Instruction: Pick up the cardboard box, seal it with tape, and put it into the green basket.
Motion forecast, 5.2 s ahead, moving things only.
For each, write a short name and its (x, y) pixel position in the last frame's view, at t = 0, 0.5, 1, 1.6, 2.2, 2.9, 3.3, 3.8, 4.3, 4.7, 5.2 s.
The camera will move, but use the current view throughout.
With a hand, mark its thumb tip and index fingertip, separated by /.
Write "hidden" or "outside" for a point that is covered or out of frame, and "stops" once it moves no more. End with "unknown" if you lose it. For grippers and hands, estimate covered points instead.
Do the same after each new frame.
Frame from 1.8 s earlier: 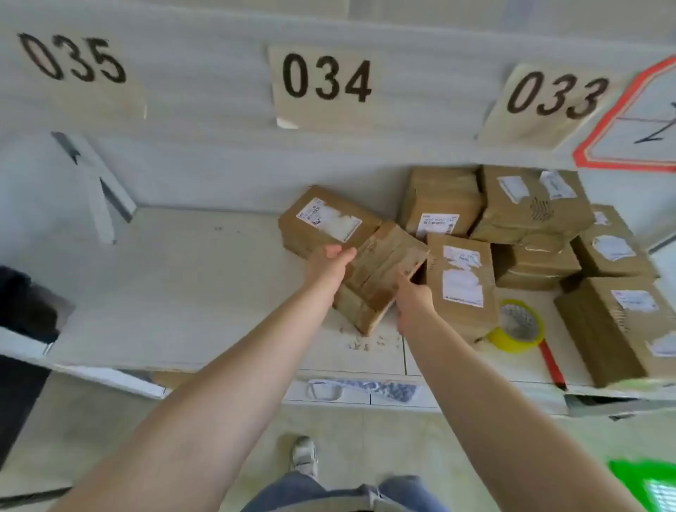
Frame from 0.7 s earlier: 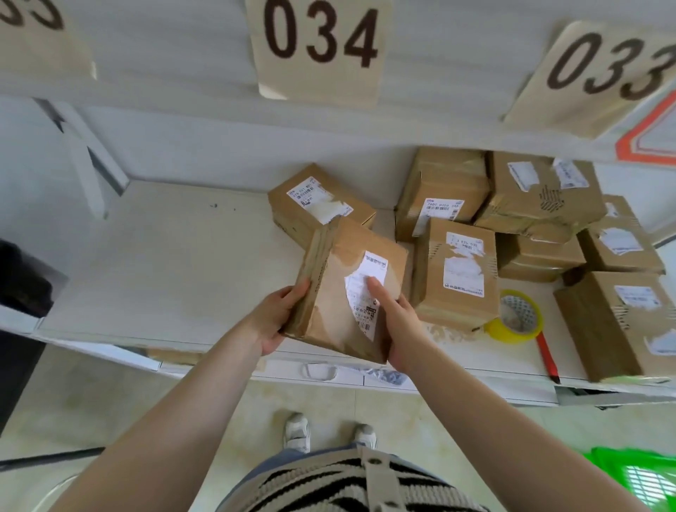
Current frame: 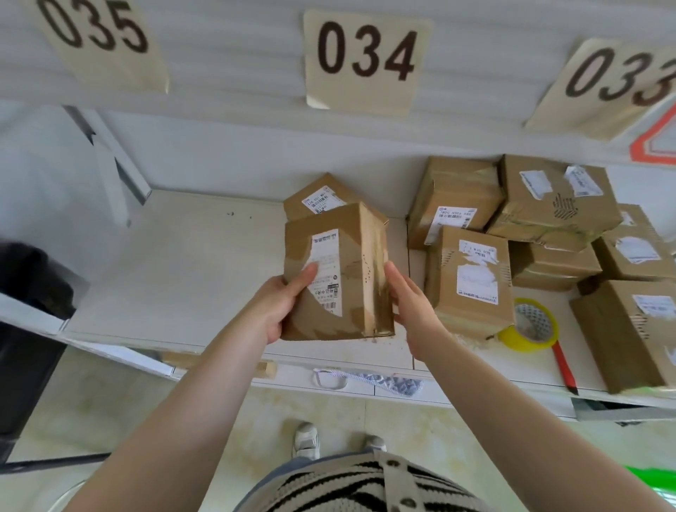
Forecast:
small cardboard box with torn patch and hole: (337, 273) (350, 273) (325, 284) (336, 308) (345, 304) stops
yellow roll of packing tape: (528, 326) (528, 326) (528, 326) (528, 326) (528, 326) (528, 326) (528, 326) (548, 316) (527, 272) (442, 271) (361, 271)
left hand: (320, 262)/(321, 281) (338, 240)/(342, 260) (297, 272)/(322, 282) (331, 296)/(324, 303) (332, 284)/(327, 296) (455, 271)/(438, 262) (532, 298)/(524, 294) (540, 294)/(527, 282) (525, 259)/(513, 252) (428, 247)/(420, 253) (330, 264)/(332, 264)
right hand: (384, 262)/(382, 267) (367, 263)/(363, 273) (357, 285)/(364, 291) (352, 304)/(367, 311) (353, 296)/(375, 309) (475, 276)/(472, 279) (540, 317)/(539, 318) (562, 306)/(554, 310) (537, 265)/(537, 267) (438, 265)/(440, 260) (351, 262)/(349, 251)

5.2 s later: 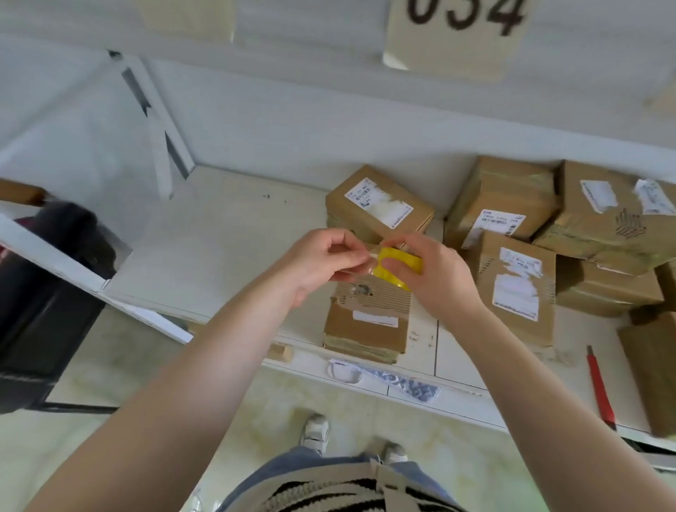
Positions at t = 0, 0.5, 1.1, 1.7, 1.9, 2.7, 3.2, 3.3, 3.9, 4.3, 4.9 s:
yellow roll of packing tape: (395, 267) (379, 264) (410, 287) (401, 288) (401, 288) (426, 296) (436, 313) (437, 315) (435, 318) (435, 319) (430, 313)
left hand: (364, 256)/(366, 256) (360, 256)/(355, 252) (332, 279)/(331, 280) (338, 282)/(333, 283) (336, 277)/(323, 275) (335, 277)/(329, 293) (335, 275)/(330, 296) (336, 275)/(331, 296) (358, 278)/(326, 286) (382, 279)/(363, 242) (384, 274)/(373, 238)
right hand: (385, 257)/(385, 245) (357, 253)/(362, 244) (376, 260)/(405, 273) (370, 263)/(398, 276) (370, 262)/(398, 274) (389, 267)/(427, 280) (400, 289)/(433, 302) (401, 289)/(433, 304) (395, 296)/(425, 304) (394, 297)/(424, 306) (398, 299)/(415, 306)

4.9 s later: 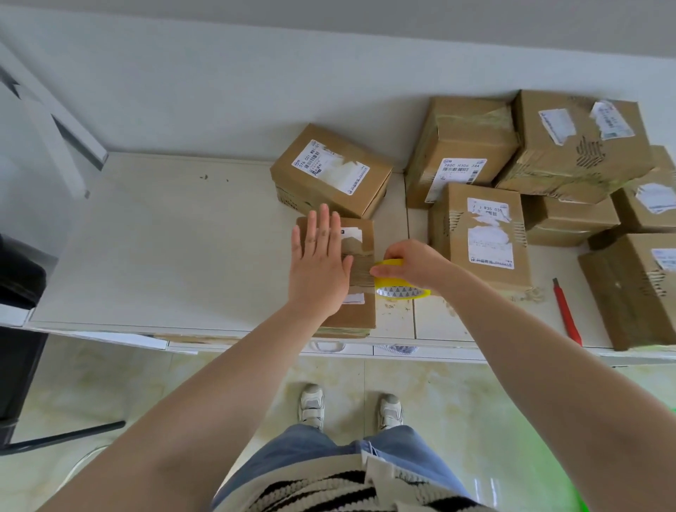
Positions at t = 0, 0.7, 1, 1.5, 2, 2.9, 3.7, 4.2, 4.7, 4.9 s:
red utility knife: (567, 314) (567, 314) (567, 314) (567, 314) (567, 314) (565, 306) (557, 239) (575, 229) (393, 265) (399, 279)
cardboard box with torn white label: (481, 239) (481, 239) (481, 239) (481, 239) (481, 239) (481, 239) (509, 252) (533, 259) stops
left hand: (348, 249)/(330, 210) (370, 254)/(344, 221) (370, 255)/(342, 220) (373, 262)/(342, 219) (420, 248)/(414, 235) (551, 303)/(561, 322) (495, 256)/(471, 251) (507, 263)/(492, 252) (367, 266)/(329, 231) (369, 267)/(323, 229)
right hand: (367, 271)/(386, 275) (377, 266)/(397, 280) (376, 268)/(408, 277) (376, 267)/(399, 271) (437, 248)/(444, 248) (561, 317)/(570, 315) (569, 249)/(561, 251) (579, 235)/(573, 237) (394, 248)/(394, 260) (396, 261)/(400, 276)

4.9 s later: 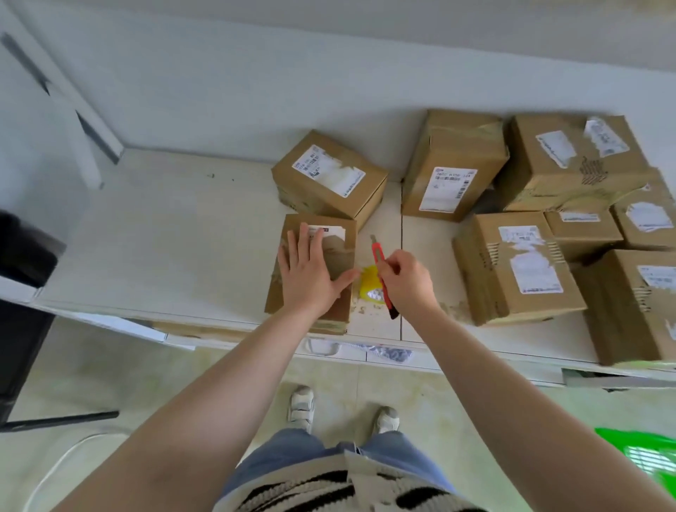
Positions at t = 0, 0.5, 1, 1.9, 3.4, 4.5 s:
yellow roll of packing tape: (374, 284) (374, 284) (374, 284) (388, 286) (393, 261) (391, 277)
red utility knife: (384, 278) (392, 301) (412, 272) (421, 304) stops
left hand: (357, 265)/(317, 227) (356, 265)/(315, 225) (356, 266)/(315, 226) (355, 267)/(316, 226) (388, 242)/(380, 247) (352, 227)/(346, 214)
right hand: (383, 260)/(387, 275) (378, 280)/(376, 285) (415, 260)/(410, 272) (377, 275)/(359, 264) (392, 246)/(392, 233) (386, 260)/(400, 242)

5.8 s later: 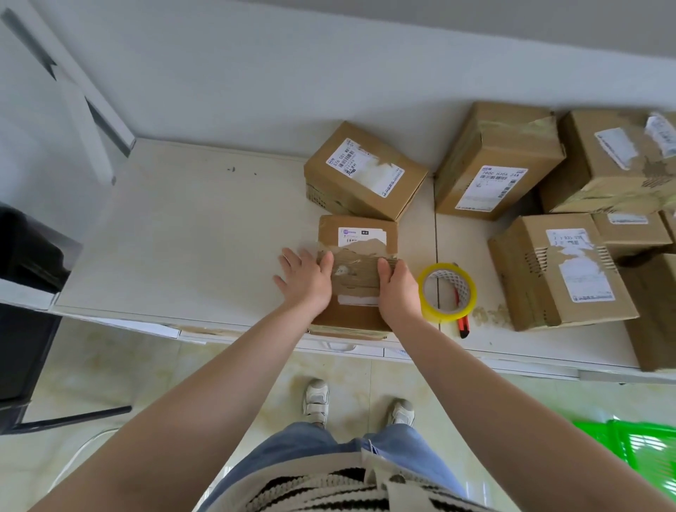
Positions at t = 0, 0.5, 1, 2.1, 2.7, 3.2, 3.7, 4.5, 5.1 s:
yellow roll of packing tape: (446, 291) (446, 291) (446, 291) (446, 291) (446, 291) (447, 290) (425, 255) (419, 246) (435, 253)
left hand: (324, 253)/(303, 249) (370, 239)/(347, 205) (365, 258)/(324, 222) (360, 259)/(319, 217) (364, 252)/(324, 212) (366, 254)/(331, 217) (432, 263)/(411, 216) (408, 252)/(407, 251) (389, 247)/(401, 251)
right hand: (385, 256)/(385, 272) (385, 258)/(383, 273) (387, 258)/(380, 267) (375, 259)/(357, 259) (380, 250)/(369, 250) (412, 303)/(432, 290) (428, 266)/(427, 262) (416, 250)/(418, 239) (409, 238)/(438, 243)

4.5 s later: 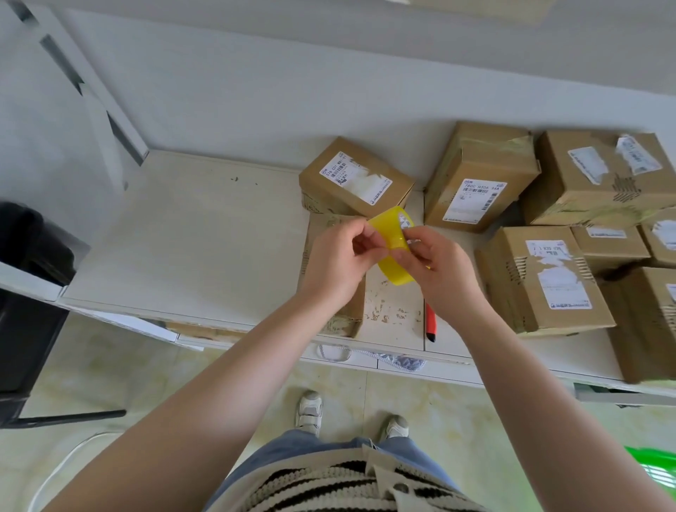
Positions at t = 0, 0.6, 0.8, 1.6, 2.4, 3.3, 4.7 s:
small cardboard box with torn patch and hole: (333, 276) (333, 276) (333, 276) (333, 276) (335, 272) (319, 268) (318, 273)
yellow roll of packing tape: (394, 245) (409, 252) (403, 263) (410, 278) (394, 287) (375, 270) (387, 283)
left hand: (384, 250)/(382, 248) (367, 246)/(377, 249) (370, 242)/(371, 247) (352, 249)/(343, 256) (344, 264)/(334, 262) (347, 255)/(309, 252) (296, 256)/(284, 263)
right hand: (392, 248)/(395, 240) (385, 238)/(414, 245) (374, 248)/(407, 258) (380, 250)/(409, 265) (364, 263)/(396, 278) (354, 248)/(375, 261) (354, 261)/(382, 272)

